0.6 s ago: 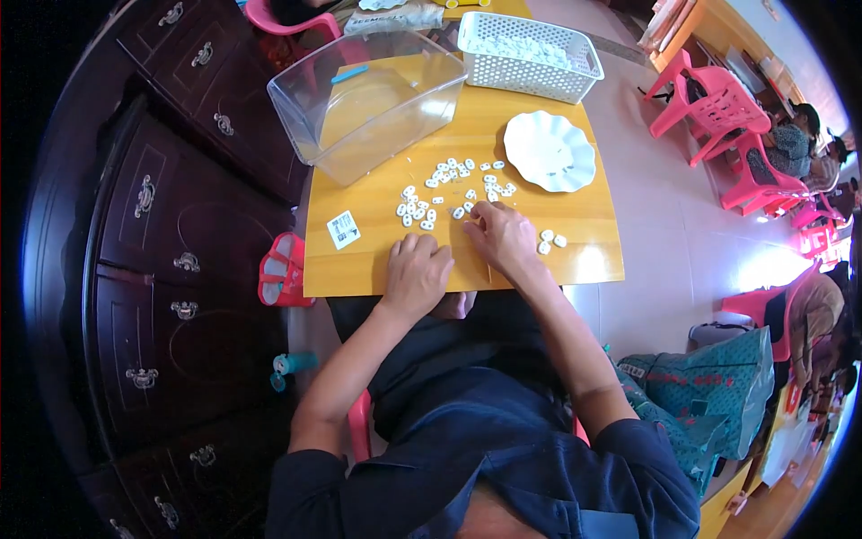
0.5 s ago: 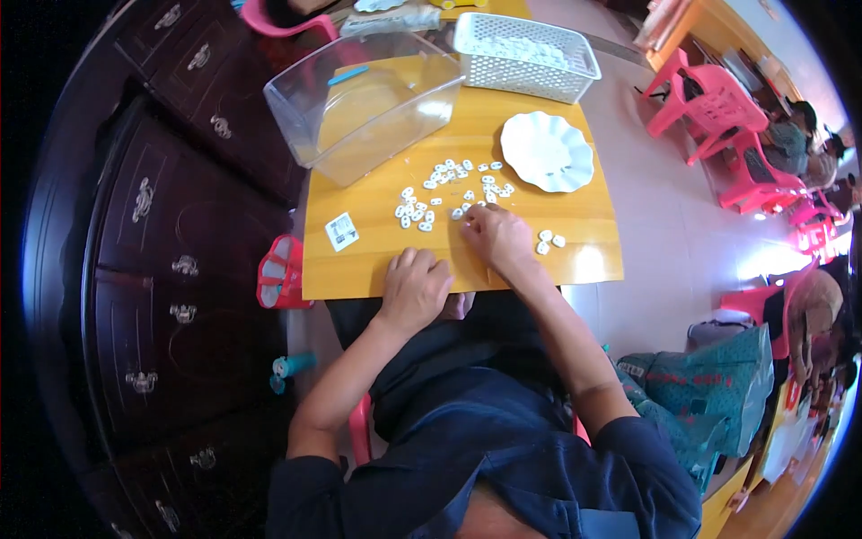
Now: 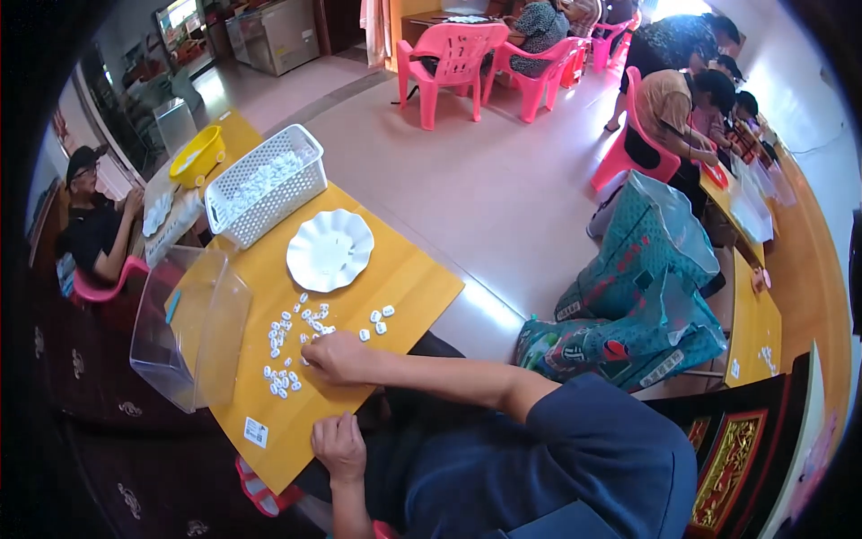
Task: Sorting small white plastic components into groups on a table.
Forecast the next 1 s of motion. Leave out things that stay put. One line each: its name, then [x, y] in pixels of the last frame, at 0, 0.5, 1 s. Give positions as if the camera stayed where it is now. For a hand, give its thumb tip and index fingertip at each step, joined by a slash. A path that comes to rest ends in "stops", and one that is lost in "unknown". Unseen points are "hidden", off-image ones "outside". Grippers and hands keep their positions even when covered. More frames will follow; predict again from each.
small white plastic component: [304, 361] [360, 375] [362, 381]
left hand: [351, 419]/[346, 415] [336, 397]/[338, 395] [349, 385]/[353, 382]
right hand: [319, 368]/[318, 361] [358, 377]/[357, 374] [364, 380]/[360, 377]

